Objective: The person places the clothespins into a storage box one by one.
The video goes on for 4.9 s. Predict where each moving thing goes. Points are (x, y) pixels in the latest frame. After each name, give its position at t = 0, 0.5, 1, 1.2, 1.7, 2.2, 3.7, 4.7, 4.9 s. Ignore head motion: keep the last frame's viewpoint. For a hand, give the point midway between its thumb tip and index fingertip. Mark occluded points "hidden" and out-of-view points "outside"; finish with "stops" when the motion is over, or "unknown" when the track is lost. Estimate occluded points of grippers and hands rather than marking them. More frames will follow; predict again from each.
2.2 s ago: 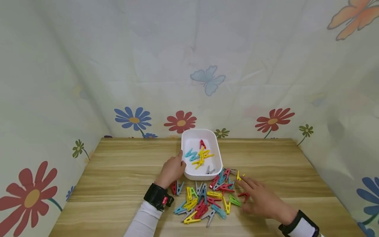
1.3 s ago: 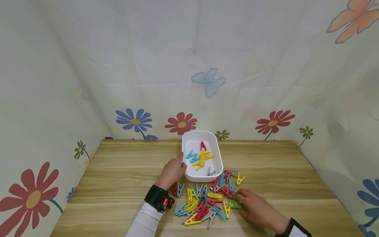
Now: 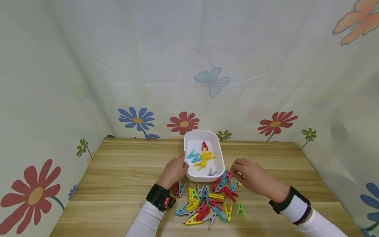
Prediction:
red clothespin: (238, 174) (217, 144) (192, 166) stops
green clothespin: (240, 209) (240, 209) (240, 209) (240, 209) (240, 209) (240, 209) (242, 207) (232, 164) (230, 155)
right hand: (234, 175) (217, 142) (209, 137) (213, 138) (228, 162) (230, 193) (240, 208) (235, 168) (229, 155)

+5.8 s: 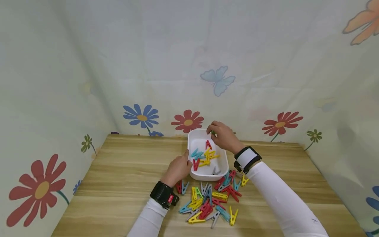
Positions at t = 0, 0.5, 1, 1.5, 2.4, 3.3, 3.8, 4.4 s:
green clothespin: (213, 133) (204, 149) stops
yellow clothespin: (233, 216) (233, 216) (233, 216) (233, 216) hidden hidden hidden (234, 201)
right hand: (211, 134) (211, 136) (223, 161) (223, 199) (224, 202) (225, 198) (224, 202) (231, 190)

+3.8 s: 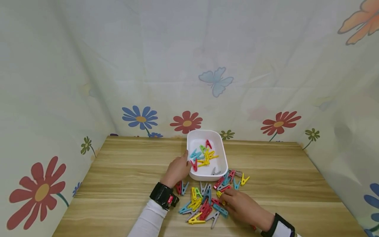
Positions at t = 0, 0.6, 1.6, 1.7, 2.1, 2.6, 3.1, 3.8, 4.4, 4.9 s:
yellow clothespin: (220, 194) (225, 191) (213, 144) (211, 142) (207, 140) (201, 150) stops
right hand: (224, 202) (230, 190) (219, 147) (217, 145) (212, 141) (209, 143) (217, 160) (216, 201) (216, 210) (218, 211)

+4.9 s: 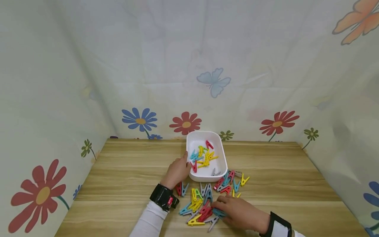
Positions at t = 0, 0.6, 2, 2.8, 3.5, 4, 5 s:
light blue clothespin: (219, 213) (219, 215) (224, 147) (197, 157) stops
right hand: (218, 211) (222, 210) (225, 146) (209, 137) (218, 161) (236, 187) (246, 203)

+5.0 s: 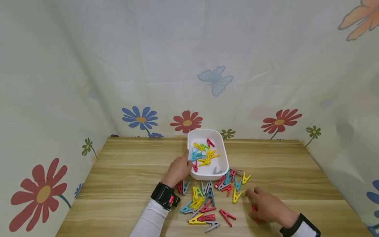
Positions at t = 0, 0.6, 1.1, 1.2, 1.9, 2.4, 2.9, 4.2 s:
red clothespin: (255, 212) (253, 204) (252, 194) (250, 191) (242, 174) (230, 154) (217, 143) (218, 165)
right hand: (248, 202) (248, 202) (245, 189) (243, 186) (238, 171) (226, 153) (215, 141) (215, 166)

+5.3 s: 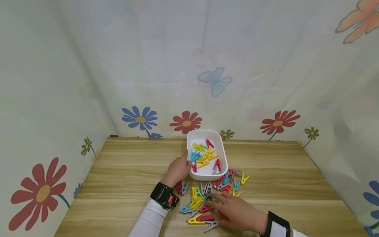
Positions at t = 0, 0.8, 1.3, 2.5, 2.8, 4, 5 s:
red clothespin: (223, 216) hidden hidden (220, 156) (213, 148) (206, 153) (206, 153)
right hand: (213, 209) (214, 212) (220, 211) (216, 158) (210, 150) (210, 141) (232, 167)

